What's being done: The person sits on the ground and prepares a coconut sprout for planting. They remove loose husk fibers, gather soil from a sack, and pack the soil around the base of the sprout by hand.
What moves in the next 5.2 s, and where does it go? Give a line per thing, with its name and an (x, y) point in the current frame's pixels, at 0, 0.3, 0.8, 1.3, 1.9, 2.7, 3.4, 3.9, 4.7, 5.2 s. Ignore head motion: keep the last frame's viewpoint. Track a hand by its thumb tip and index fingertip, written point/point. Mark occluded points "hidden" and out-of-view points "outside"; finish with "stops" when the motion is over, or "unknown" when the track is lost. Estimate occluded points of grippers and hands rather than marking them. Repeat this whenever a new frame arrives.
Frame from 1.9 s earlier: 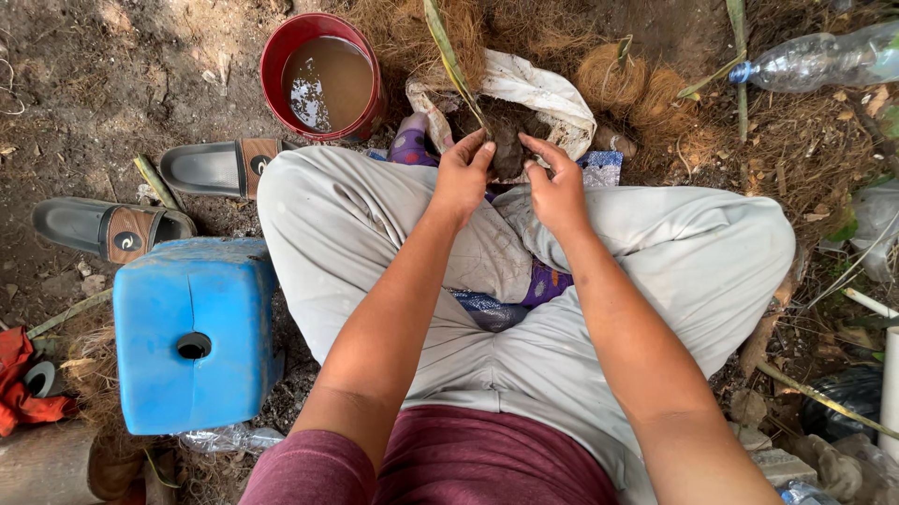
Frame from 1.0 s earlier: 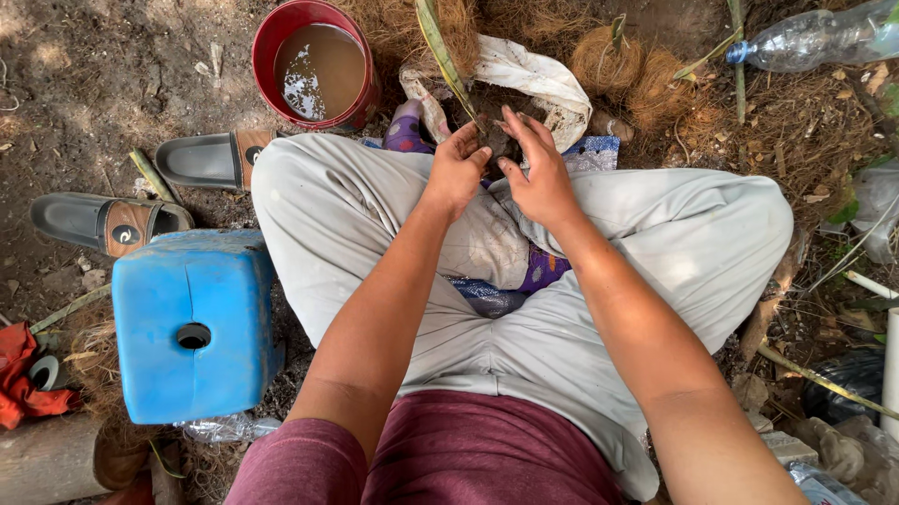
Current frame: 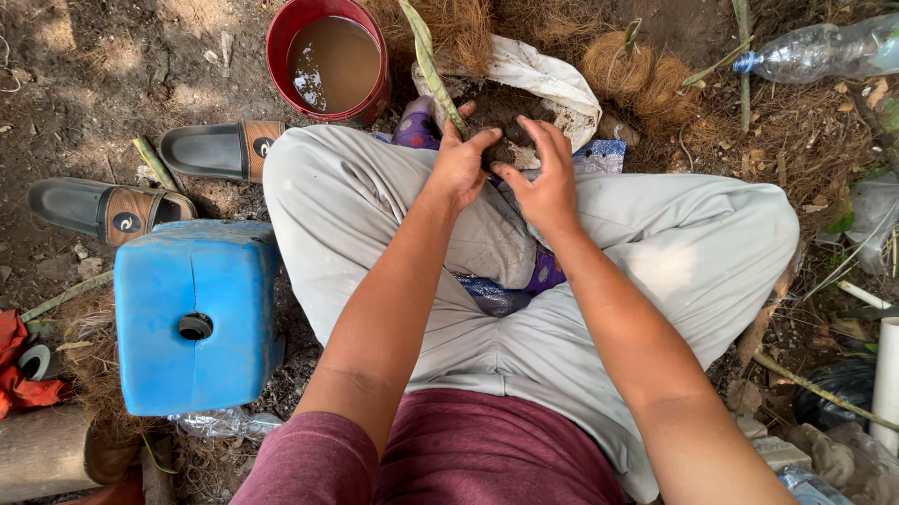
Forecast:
green sprout with soil ball: (455, 118) (455, 109) (464, 100) (475, 101) (483, 102) (480, 110) (482, 110) (484, 106) stops
left hand: (496, 128)/(476, 102) (488, 120)/(473, 102) (497, 136)/(493, 119) (505, 133)/(491, 118) (503, 134)/(495, 115) (508, 133)/(509, 126) (507, 134)/(498, 128) (510, 134)/(509, 125) (516, 137)/(506, 122) (514, 138)/(514, 125)
right hand: (498, 168)/(523, 119) (509, 153)/(524, 122) (512, 155)/(529, 115) (522, 148)/(529, 123) (536, 143)/(532, 125) (527, 147)/(526, 132) (520, 148)/(534, 124) (519, 162)/(534, 135) stops

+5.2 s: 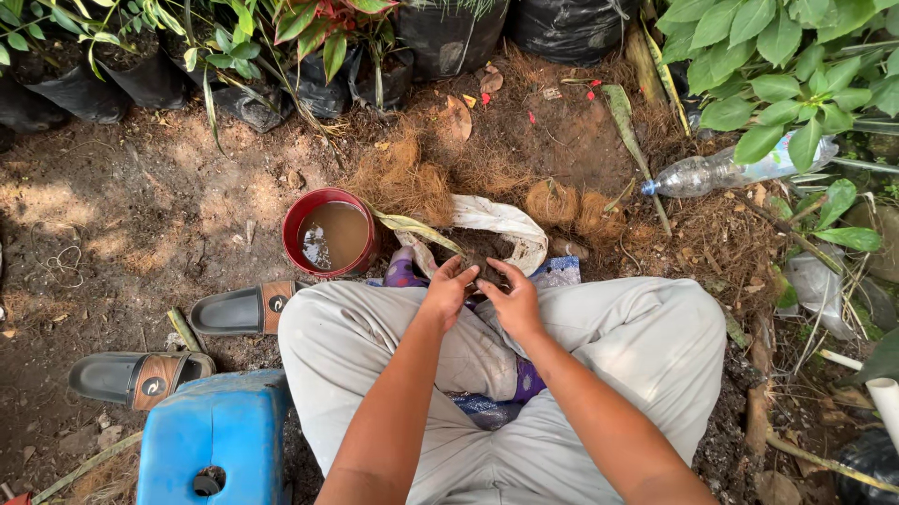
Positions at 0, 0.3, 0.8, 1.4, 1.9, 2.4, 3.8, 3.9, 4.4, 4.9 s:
green sprout with soil ball: (448, 244) (450, 241) (449, 241) (445, 242) (449, 246) (448, 240) (432, 247) stops
left hand: (475, 267)/(475, 257) (476, 266)/(477, 259) (477, 269)/(476, 261) (473, 264)/(472, 261) (470, 263)/(471, 262) (464, 258)/(467, 254) stops

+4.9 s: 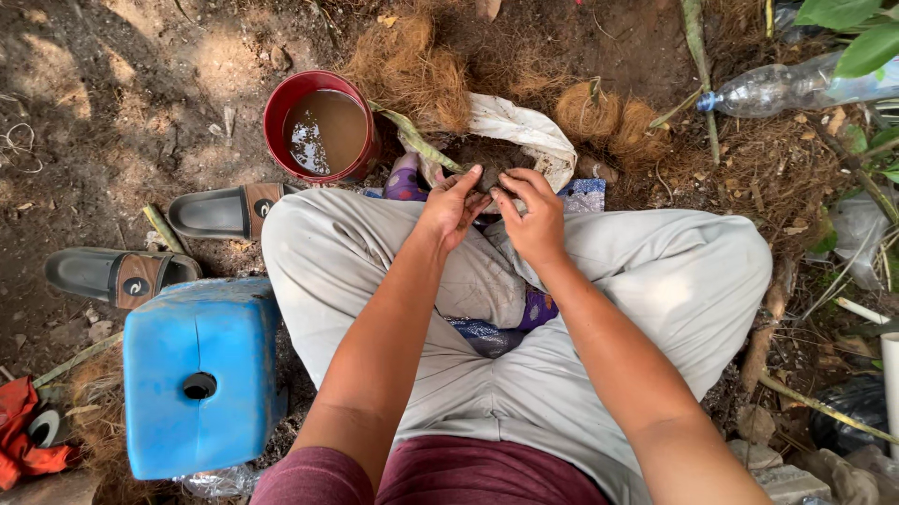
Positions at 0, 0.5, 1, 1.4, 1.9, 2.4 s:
right hand: (498, 193)/(506, 178) (499, 187)/(506, 176) (499, 187)/(506, 166) (497, 192)/(502, 172) (508, 189)/(506, 175) (521, 175)/(513, 168)

